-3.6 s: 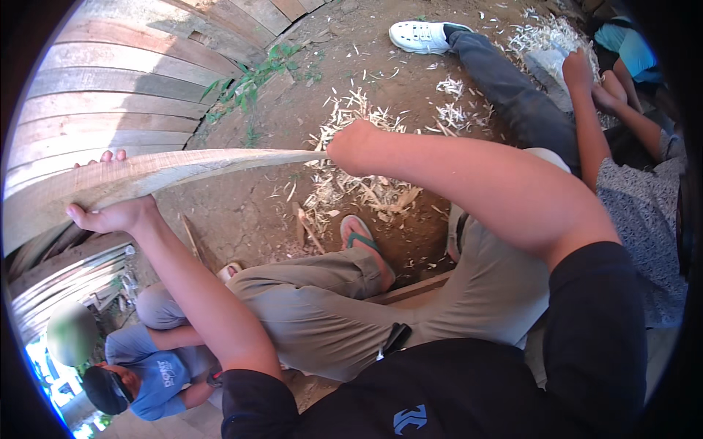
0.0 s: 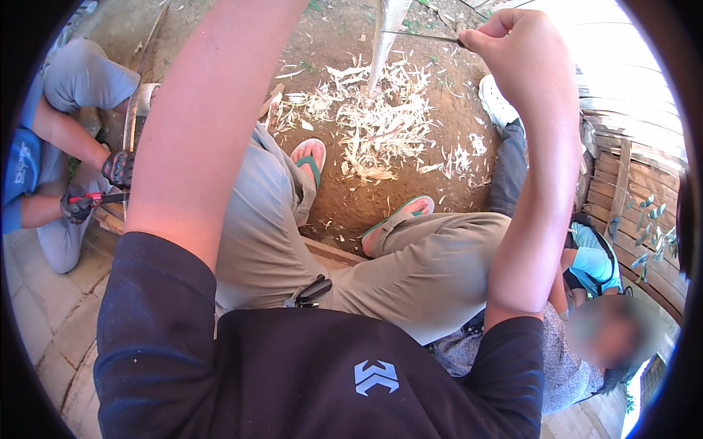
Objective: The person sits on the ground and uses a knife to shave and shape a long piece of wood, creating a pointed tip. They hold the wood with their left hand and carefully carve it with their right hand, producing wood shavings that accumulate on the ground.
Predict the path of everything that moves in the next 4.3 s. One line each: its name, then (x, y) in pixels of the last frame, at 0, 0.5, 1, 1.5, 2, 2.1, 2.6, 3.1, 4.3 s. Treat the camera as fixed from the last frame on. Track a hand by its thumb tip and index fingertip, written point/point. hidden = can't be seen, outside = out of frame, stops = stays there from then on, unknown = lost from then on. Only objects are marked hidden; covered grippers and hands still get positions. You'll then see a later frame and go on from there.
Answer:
long tapered pale wood piece: hidden (399, 5) (426, 17) (420, 17) (416, 12) (411, 12) (420, 17) (417, 16) (417, 3)
wooden-handled carving knife: (453, 41) (455, 32) (478, 50) (467, 34) (456, 31) (455, 30) (443, 38) (459, 35) (460, 43)
right hand: (480, 36)/(491, 46) (487, 13)/(495, 20) (505, 46)/(514, 51) (489, 10)/(510, 0) outside/(503, 1) outside outside (485, 1)/(504, 11) (493, 5)/(515, 12)

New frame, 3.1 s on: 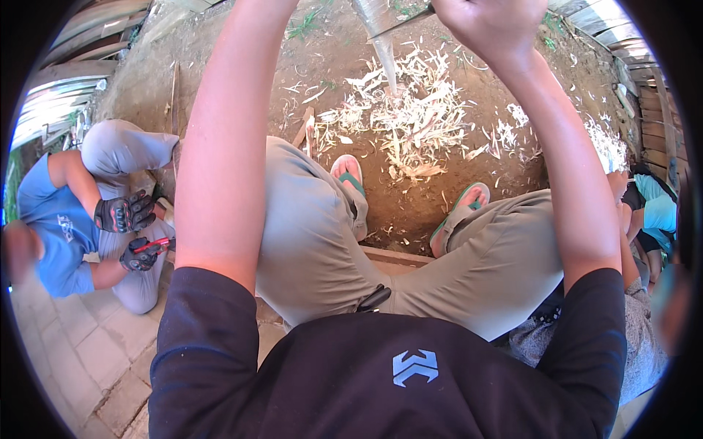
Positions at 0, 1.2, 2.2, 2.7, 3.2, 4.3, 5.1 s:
long tapered pale wood piece: (373, 13) outside outside outside outside outside outside
wooden-handled carving knife: (426, 12) (428, 22) (415, 25) (408, 47) (423, 37) (401, 54) (430, 14)
right hand: outside outside outside outside outside (390, 5)/(401, 1) outside

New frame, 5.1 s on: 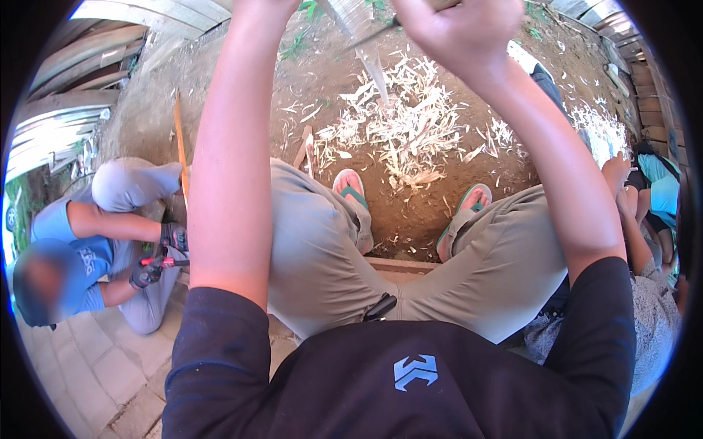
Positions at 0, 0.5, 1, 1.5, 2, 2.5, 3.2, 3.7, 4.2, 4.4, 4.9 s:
long tapered pale wood piece: (349, 13) (358, 14) (358, 13) (355, 20) (350, 26) (353, 22) (352, 26) (339, 22) (321, 5) outside outside
wooden-handled carving knife: (393, 24) (400, 13) (401, 11) (412, 17) (406, 18) (403, 19) (406, 23) (394, 29) (388, 36) (384, 29) (378, 45)
right hand: outside outside outside outside outside outside outside outside outside outside (365, 16)/(379, 7)

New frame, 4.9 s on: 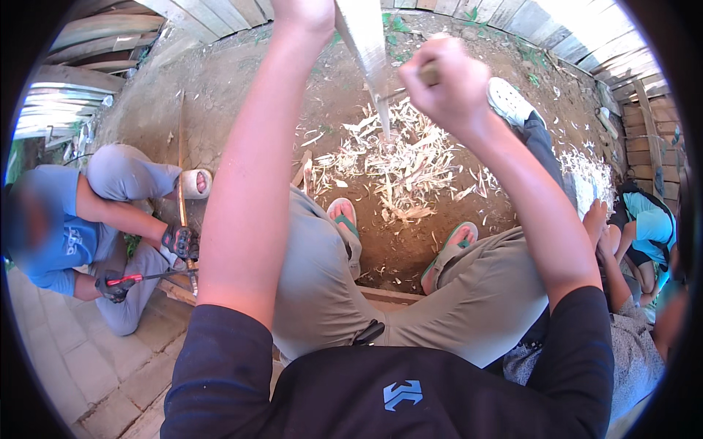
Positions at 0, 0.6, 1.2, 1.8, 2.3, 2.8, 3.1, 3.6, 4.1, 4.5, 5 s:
long tapered pale wood piece: (360, 20) (367, 10) (342, 4) (360, 3) (372, 7) (364, 8) (372, 14) (368, 24) (371, 26) (368, 19) (366, 19)
wooden-handled carving knife: (405, 88) (412, 81) (413, 76) (404, 80) (417, 78) (407, 80) (398, 83) (421, 72) (411, 78) (412, 70) (404, 84)
right hand: (397, 58)/(414, 54) (407, 54)/(429, 49) (416, 38)/(437, 34) (409, 32)/(434, 31) (419, 36)/(444, 37) (405, 37)/(425, 30) (394, 42)/(414, 40) (426, 36)/(446, 33) (411, 39)/(428, 37) (413, 34)/(431, 30) (406, 40)/(425, 34)

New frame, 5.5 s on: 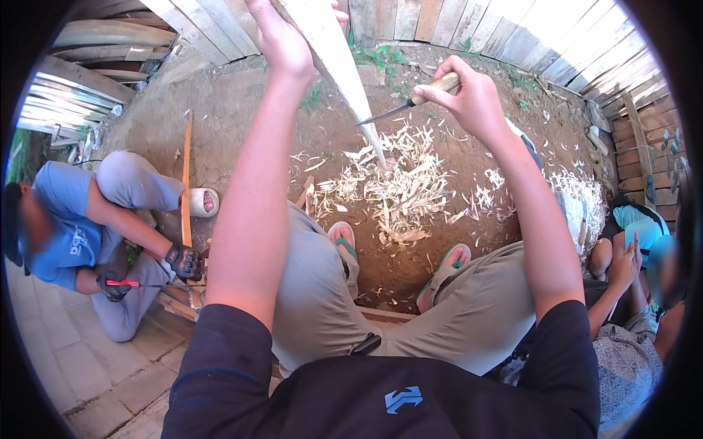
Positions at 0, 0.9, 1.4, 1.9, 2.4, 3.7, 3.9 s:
long tapered pale wood piece: (319, 27) (329, 48) (329, 45) (326, 39) (325, 41) (341, 90) (353, 81)
wooden-handled carving knife: (412, 102) (418, 134) (421, 131) (420, 117) (414, 121) (411, 106) (411, 100)
left hand: outside outside (230, 2)/outside outside outside outside outside
right hand: (419, 90)/(441, 81) (422, 130)/(437, 139) (430, 129)/(443, 125) (428, 115)/(442, 114) (421, 114)/(434, 118) (436, 100)/(442, 77) (418, 84)/(431, 48)

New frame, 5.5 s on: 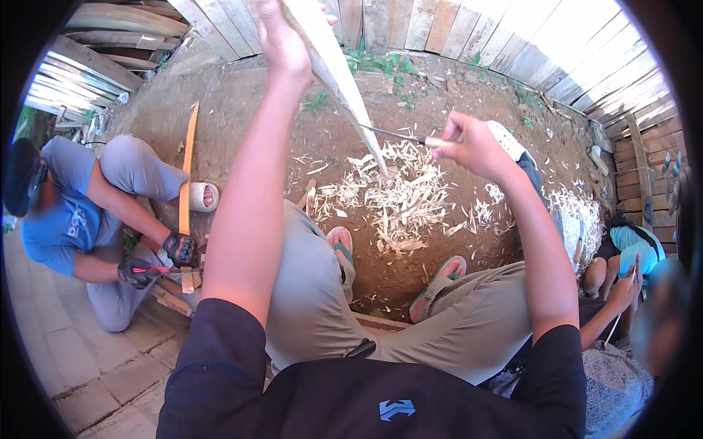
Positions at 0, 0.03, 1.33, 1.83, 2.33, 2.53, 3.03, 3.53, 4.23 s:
long tapered pale wood piece: (316, 33) (316, 34) (296, 19) (286, 18) (284, 15) (285, 12) (286, 13) (287, 18) (298, 17)
wooden-handled carving knife: (422, 140) (424, 147) (396, 162) (395, 160) (395, 158) (396, 158) (397, 164) (398, 167) (393, 162)
left hand: (245, 6)/outside (254, 3)/outside (328, 15)/(318, 1) (307, 12)/outside (310, 13)/outside (313, 13)/outside (322, 18)/outside (320, 22)/(319, 1) (318, 19)/(329, 8)
right hand: (438, 150)/(451, 141) (440, 155)/(449, 147) (403, 192)/(408, 184) (401, 192)/(408, 183) (402, 191)/(407, 181) (405, 193)/(409, 181) (406, 197)/(408, 188) (406, 201)/(409, 191) (401, 194)/(403, 185)

